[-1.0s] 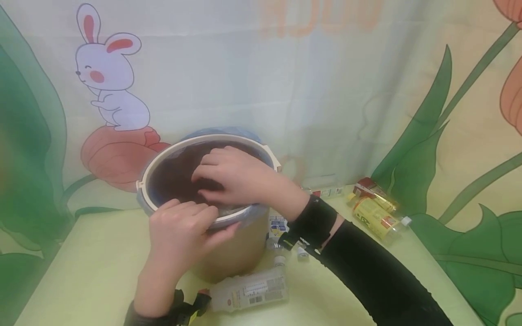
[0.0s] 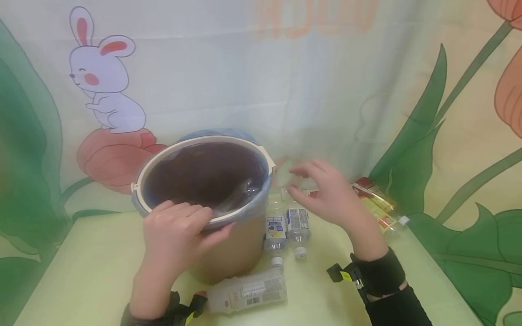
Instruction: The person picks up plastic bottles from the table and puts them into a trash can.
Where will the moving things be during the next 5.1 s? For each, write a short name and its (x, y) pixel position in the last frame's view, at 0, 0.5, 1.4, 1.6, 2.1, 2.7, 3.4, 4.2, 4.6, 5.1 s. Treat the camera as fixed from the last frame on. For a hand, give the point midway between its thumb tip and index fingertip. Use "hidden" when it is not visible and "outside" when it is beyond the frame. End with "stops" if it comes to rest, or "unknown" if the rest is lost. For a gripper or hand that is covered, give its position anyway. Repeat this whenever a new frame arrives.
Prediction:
clear bottle with blue label and white cap: (298, 224) (298, 224) (298, 224) (297, 221) (297, 222) (306, 222) (308, 220) (309, 220) (311, 220) (322, 207)
right hand: (281, 179) (292, 189) (290, 201) (290, 201) (290, 203) (294, 206) (297, 210) (297, 210) (299, 209) (306, 196)

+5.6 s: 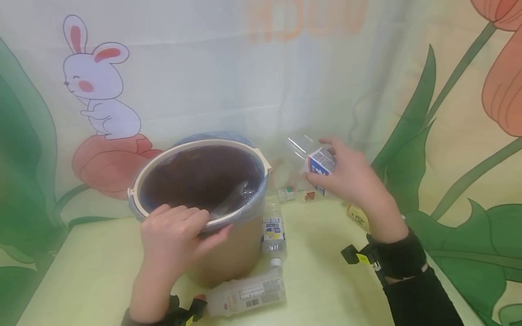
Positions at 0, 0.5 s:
clear bottle with blue label and white cap: (320, 163) (269, 126)
right hand: (301, 159) (259, 130)

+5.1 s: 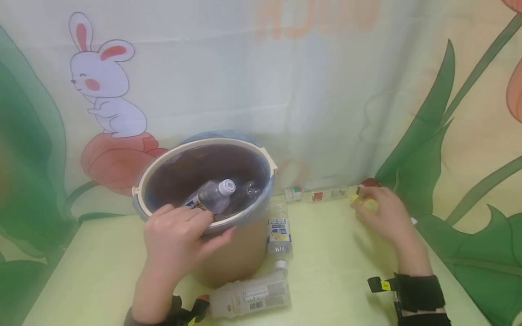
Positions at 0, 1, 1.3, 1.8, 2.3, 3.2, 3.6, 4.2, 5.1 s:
yellow-labeled bottle with yellow cap: (367, 208) (376, 218) (376, 218) (376, 215) (374, 214) (373, 214) (371, 206) (354, 188) (304, 132)
right hand: (342, 195) (357, 199) (358, 201) (359, 207) (358, 209) (355, 209) (354, 199) (340, 184) (302, 138)

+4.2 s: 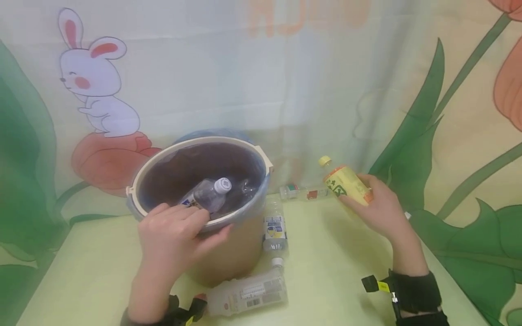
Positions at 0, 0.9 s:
yellow-labeled bottle with yellow cap: (349, 185) (305, 128)
right hand: (335, 182) (297, 136)

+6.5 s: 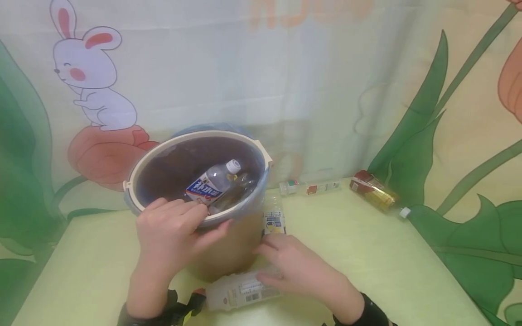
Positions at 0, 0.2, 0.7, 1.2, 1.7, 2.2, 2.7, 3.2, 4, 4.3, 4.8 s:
whitish bottle with pink cap: (244, 289) (244, 289) (241, 291) (239, 292) (239, 297) (242, 298) (278, 271) (305, 247) (337, 184) (326, 165) (303, 129)
right hand: (252, 251) (249, 256) (244, 264) (240, 272) (238, 280) (241, 279) (276, 260) (300, 237) (324, 186) (316, 168) (295, 143)

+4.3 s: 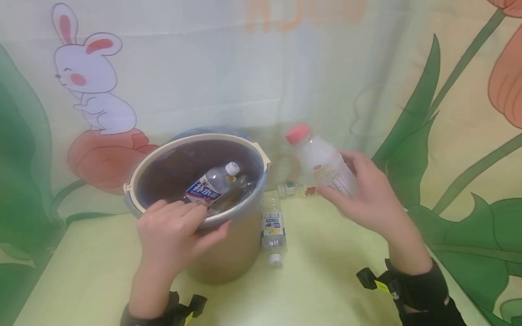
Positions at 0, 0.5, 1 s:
whitish bottle with pink cap: (324, 166) (300, 131) (252, 107)
right hand: (314, 169) (293, 144) (254, 126)

